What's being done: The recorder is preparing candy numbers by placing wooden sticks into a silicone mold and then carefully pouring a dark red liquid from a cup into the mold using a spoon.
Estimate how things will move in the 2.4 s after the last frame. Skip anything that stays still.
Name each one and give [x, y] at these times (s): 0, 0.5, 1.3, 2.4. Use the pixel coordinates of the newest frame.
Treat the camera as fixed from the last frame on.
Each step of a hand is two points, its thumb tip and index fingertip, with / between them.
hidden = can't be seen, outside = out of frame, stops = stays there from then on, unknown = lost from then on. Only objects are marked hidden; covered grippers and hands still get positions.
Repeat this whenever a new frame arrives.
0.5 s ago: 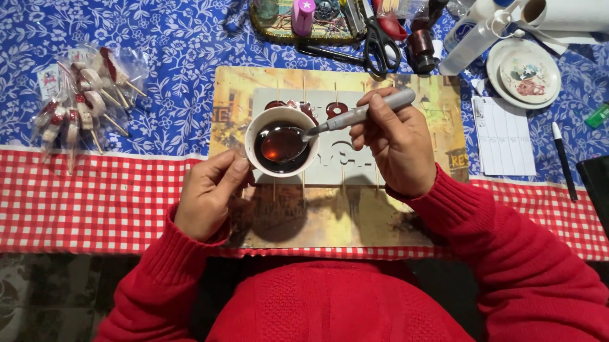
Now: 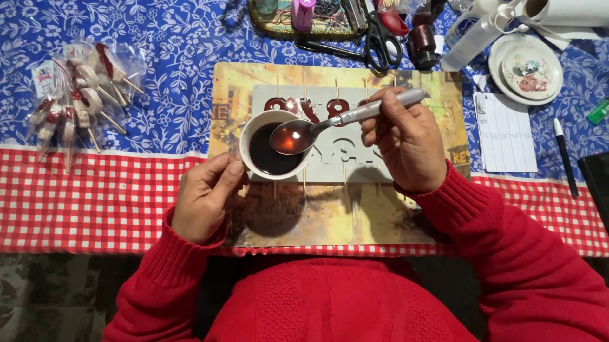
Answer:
white cup: [276, 145] [261, 145] [248, 136] [246, 136]
metal spoon with gray handle: [346, 118] [362, 111] [341, 124] [348, 121]
left hand: [237, 163]/[252, 171] [224, 166]/[233, 178] [211, 160]/[225, 171] [209, 160]/[221, 176]
right hand: [395, 93]/[377, 101] [411, 89]/[393, 94] [371, 106]/[360, 111] [387, 100]/[372, 108]

